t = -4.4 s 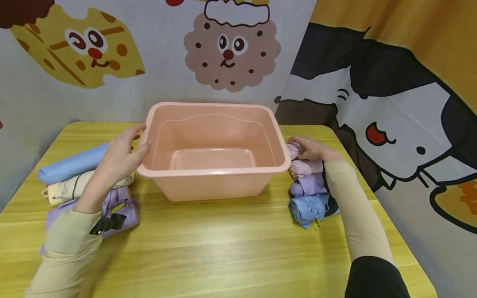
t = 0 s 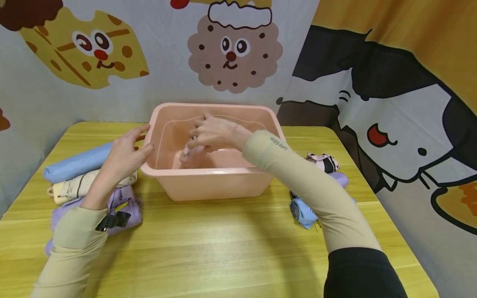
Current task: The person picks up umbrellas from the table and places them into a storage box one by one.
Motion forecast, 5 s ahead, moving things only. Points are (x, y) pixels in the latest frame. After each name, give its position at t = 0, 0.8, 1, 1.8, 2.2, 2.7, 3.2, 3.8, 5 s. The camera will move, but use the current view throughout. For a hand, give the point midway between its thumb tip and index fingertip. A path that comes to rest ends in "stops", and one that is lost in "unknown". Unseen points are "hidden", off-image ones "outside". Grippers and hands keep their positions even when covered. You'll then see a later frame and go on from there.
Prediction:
plain pink folded umbrella: (197, 151) (220, 153) stops
pink and black folded umbrella: (322, 163) (322, 163) (322, 163) (322, 163) (322, 163) (322, 163) (307, 168) (306, 163) (307, 152)
right hand: (198, 150) (212, 137) (223, 125) (305, 127) (318, 150) (314, 164) (312, 166) (311, 163) (312, 154)

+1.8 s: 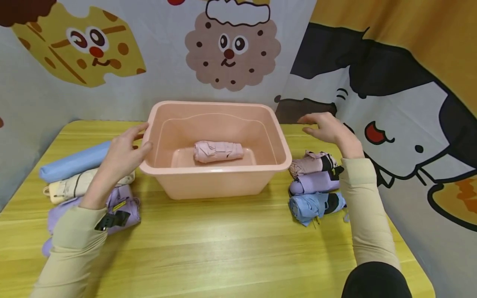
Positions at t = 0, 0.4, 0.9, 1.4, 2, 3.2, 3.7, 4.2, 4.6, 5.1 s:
pink and black folded umbrella: (313, 165) (313, 165) (313, 165) (308, 165) (308, 161) (308, 151) (309, 131) (304, 112) (286, 100) (255, 97)
right hand: (303, 125) (316, 148) (312, 162) (310, 164) (309, 161) (310, 152) (313, 135) (309, 116) (291, 104) (261, 101)

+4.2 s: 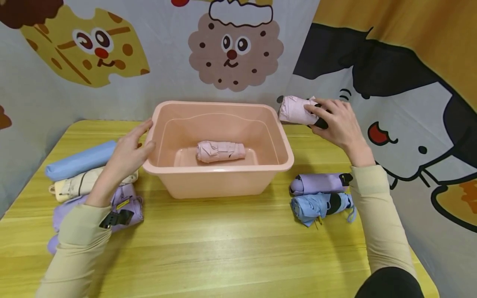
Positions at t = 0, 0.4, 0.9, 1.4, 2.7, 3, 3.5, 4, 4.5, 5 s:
pink and black folded umbrella: (306, 113) (288, 100) (256, 98) (223, 100) (200, 146) (206, 150) (223, 160) stops
right hand: (311, 117) (293, 105) (263, 101) (229, 103) (201, 143) (209, 137) (235, 127) (292, 133) (313, 168) (312, 183)

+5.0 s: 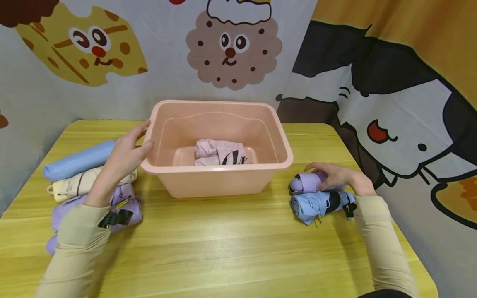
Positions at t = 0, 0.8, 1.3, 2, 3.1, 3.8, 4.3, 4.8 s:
lavender folded umbrella: (316, 181) (313, 172) (313, 157) (320, 136) (317, 114) (286, 102) (253, 100) (227, 107)
right hand: (312, 181) (310, 172) (311, 159) (313, 139) (308, 116) (276, 104) (245, 101) (220, 112)

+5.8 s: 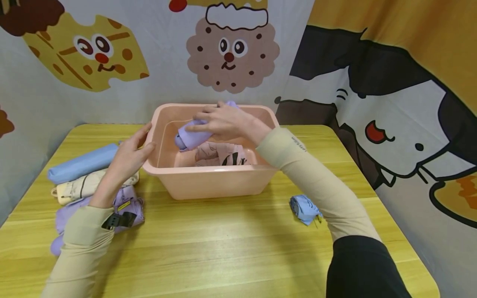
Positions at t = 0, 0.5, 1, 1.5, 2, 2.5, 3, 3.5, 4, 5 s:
lavender folded umbrella: (204, 127) (206, 143) (218, 152) stops
blue and black folded umbrella: (306, 209) (306, 209) (306, 209) (306, 209) (306, 209) (315, 202) (315, 198) (317, 187) (321, 174) (321, 146)
right hand: (198, 135) (200, 142) (216, 126) (279, 129) (322, 181) (322, 205) (322, 200) (324, 189) (329, 175) (335, 148)

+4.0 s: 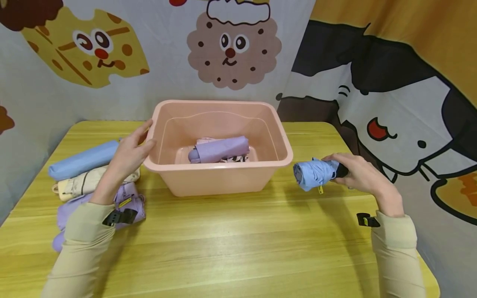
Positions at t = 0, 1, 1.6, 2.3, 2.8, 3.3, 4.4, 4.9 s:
blue and black folded umbrella: (323, 172) (325, 144) (315, 129) (272, 117) (242, 115) (220, 114) (206, 136) (218, 135)
right hand: (330, 172) (338, 145) (326, 129) (281, 114) (250, 108) (228, 109) (209, 131) (220, 132)

